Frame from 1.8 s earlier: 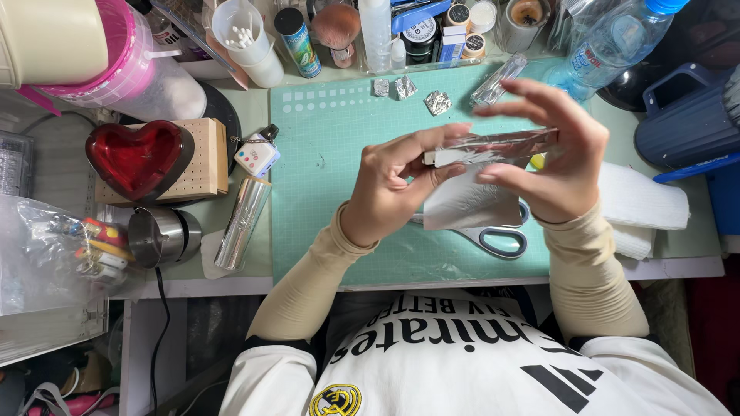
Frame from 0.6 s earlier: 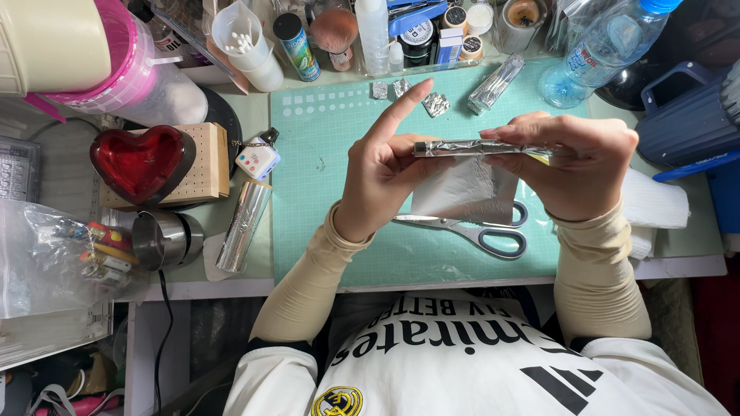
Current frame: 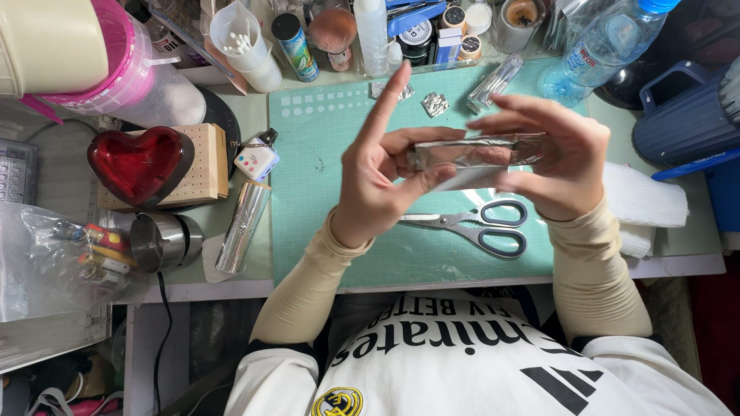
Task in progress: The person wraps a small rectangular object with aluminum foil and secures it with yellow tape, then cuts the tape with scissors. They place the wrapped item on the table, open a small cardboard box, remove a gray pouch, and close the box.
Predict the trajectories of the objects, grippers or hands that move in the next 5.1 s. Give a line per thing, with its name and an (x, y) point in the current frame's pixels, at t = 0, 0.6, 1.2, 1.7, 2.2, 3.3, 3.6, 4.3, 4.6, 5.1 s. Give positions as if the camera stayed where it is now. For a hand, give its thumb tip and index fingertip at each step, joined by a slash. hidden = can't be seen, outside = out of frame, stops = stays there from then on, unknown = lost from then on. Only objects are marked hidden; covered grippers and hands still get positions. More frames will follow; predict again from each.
foil-wrapped rectangular object: (479, 151) (460, 155) (459, 148) (478, 149) (473, 158) (474, 152) (469, 151) (467, 148) (461, 146) (471, 144)
left hand: (449, 169)/(398, 67) (454, 171)/(425, 99) (454, 167)/(438, 100) (451, 167)/(427, 89) (441, 176)/(437, 107) (459, 174)/(472, 136) (446, 158)/(462, 141) (446, 161)/(457, 150) (435, 150)/(441, 103) (427, 155)/(441, 114)
right hand: (488, 185)/(501, 109) (450, 172)/(455, 127) (456, 165)/(469, 117) (480, 159)/(493, 137) (475, 169)/(477, 149) (486, 145)/(497, 142) (478, 130)/(485, 126) (472, 154)/(482, 148) (479, 149)/(484, 138) (494, 134)/(567, 50)

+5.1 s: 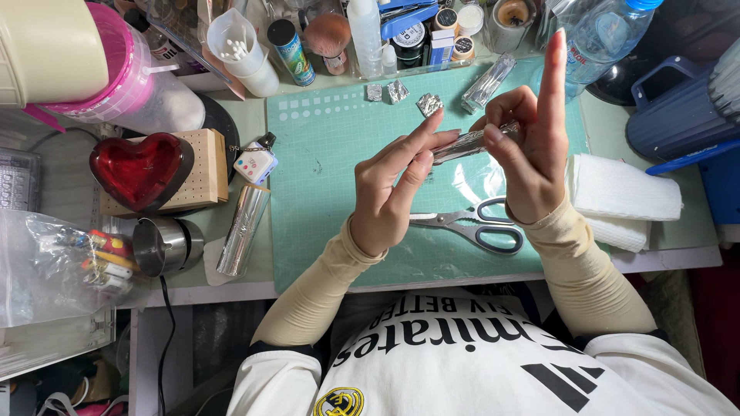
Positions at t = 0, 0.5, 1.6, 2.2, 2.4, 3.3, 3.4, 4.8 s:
foil-wrapped rectangular object: (466, 143) (468, 142) (453, 155) (455, 142) (455, 133) (479, 141) (482, 140) (468, 156)
left hand: (423, 154)/(436, 114) (442, 163)/(449, 132) (434, 162)/(437, 151) (420, 143)/(425, 136) (420, 141)/(427, 130) (447, 166)/(397, 114) (444, 165)/(425, 109) (459, 178)/(452, 149)
right hand: (490, 133)/(558, 48) (507, 125)/(587, 52) (436, 176)/(436, 106) (518, 89)/(499, 70) (518, 92)/(526, 39) (471, 136)/(556, 54) (472, 136)/(564, 55) (521, 116)/(577, 43)

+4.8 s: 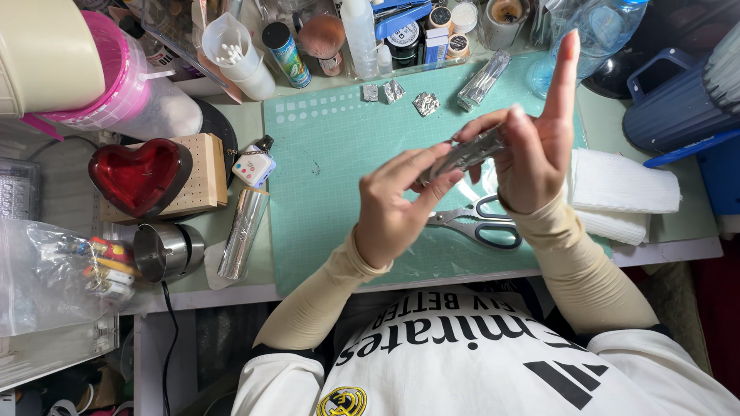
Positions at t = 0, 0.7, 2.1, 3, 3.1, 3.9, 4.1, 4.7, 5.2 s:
foil-wrapped rectangular object: (466, 154) (451, 144) (413, 126) (396, 118) (407, 125) (391, 110) (395, 112) (406, 120) (406, 119)
yellow tape roll: (552, 141) (552, 141) (552, 141) (473, 150) (461, 153) (433, 123) (434, 123) (443, 138) (443, 135)
left hand: (457, 176)/(449, 147) (450, 169)/(438, 138) (410, 148)/(413, 148) (403, 145)/(420, 136) (411, 155)/(430, 144) (396, 136)/(421, 127) (396, 133)/(424, 123) (408, 149)/(431, 138) (408, 144)/(433, 134)
right hand: (517, 112)/(572, 38) (470, 123)/(554, 59) (562, 125)/(565, 101) (511, 132)/(502, 78) (498, 128)/(486, 84) (457, 153)/(464, 86) (443, 161)/(460, 87) (477, 142)/(483, 77) (474, 153)/(461, 82)

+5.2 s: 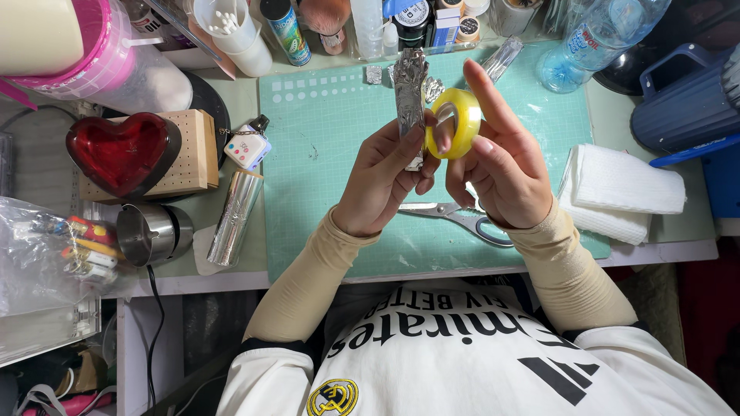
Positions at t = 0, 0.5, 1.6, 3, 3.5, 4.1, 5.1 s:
foil-wrapped rectangular object: (410, 105) (415, 109) (437, 134) (448, 145) (406, 108) (415, 119) (404, 113)
yellow tape roll: (453, 124) (454, 129) (466, 140) (457, 130) (455, 127) (445, 140) (440, 140)
left hand: (411, 131)/(437, 122) (414, 135)/(441, 129) (435, 156)/(448, 139) (442, 164)/(452, 146) (408, 133)/(423, 118) (426, 141)/(419, 116) (429, 142)/(415, 124)
right hand: (481, 144)/(470, 68) (487, 129)/(460, 90) (493, 131)/(442, 110) (498, 141)/(443, 112) (442, 162)/(491, 57) (424, 176)/(457, 78) (445, 154)/(457, 78)

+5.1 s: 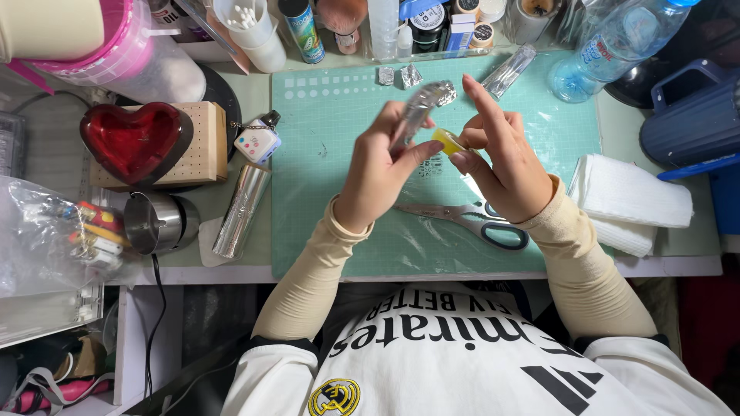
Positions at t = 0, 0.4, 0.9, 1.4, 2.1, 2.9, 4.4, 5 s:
foil-wrapped rectangular object: (414, 116) (438, 122) (444, 130) (399, 101) (414, 86) (450, 134) (452, 125) (427, 108)
yellow tape roll: (449, 143) (452, 146) (444, 142) (453, 135) (541, 69) (525, 117) (447, 113) (432, 161)
left hand: (437, 145)/(424, 127) (440, 136)/(428, 121) (430, 141)/(428, 125) (432, 128)/(418, 129) (411, 109)/(426, 89) (436, 157)/(443, 121) (406, 133)/(374, 89) (395, 114)/(361, 90)
right hand: (453, 158)/(469, 83) (456, 153)/(472, 80) (452, 145)/(461, 80) (444, 134)/(439, 112) (548, 84)/(545, 85) (496, 132)/(502, 121) (471, 143)/(506, 99) (425, 190)/(433, 170)

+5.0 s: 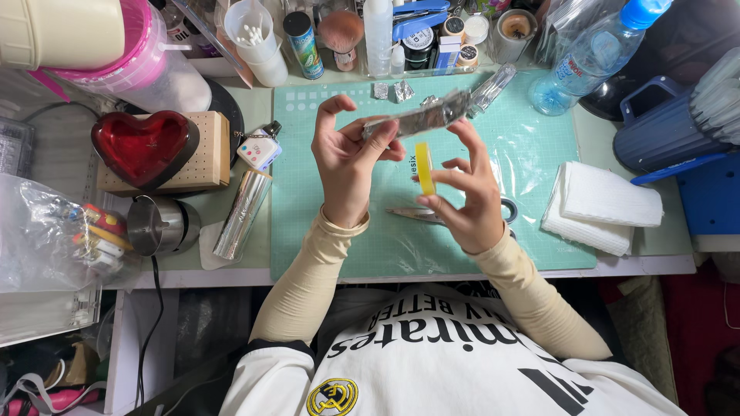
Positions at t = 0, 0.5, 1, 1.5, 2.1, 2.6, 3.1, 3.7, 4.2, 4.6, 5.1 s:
foil-wrapped rectangular object: (419, 119) (437, 137) (447, 162) (455, 142) (436, 129) (457, 157) (465, 161) (453, 138) (452, 158) (421, 148) (370, 109)
yellow tape roll: (424, 169) (484, 155) (472, 126) (456, 107) (454, 174) (511, 131) (481, 132) (442, 117) (461, 177) (437, 165) (393, 138)
left hand: (389, 124)/(357, 103) (429, 152)/(409, 128) (438, 171)/(413, 150) (419, 159)/(421, 130) (405, 140)/(406, 123) (430, 168)/(440, 156) (424, 167)/(430, 147) (422, 155)/(425, 141) (424, 167)/(427, 147) (429, 160)/(428, 138) (376, 115)/(375, 101)
right hand: (418, 197)/(425, 177) (512, 154)/(483, 156) (505, 111)/(480, 124) (437, 179)/(465, 141) (437, 209)/(447, 184) (552, 151)/(500, 115) (459, 185)/(467, 157) (491, 165)/(509, 131) (452, 175)/(459, 141) (480, 177)/(494, 139) (489, 234)/(493, 222)

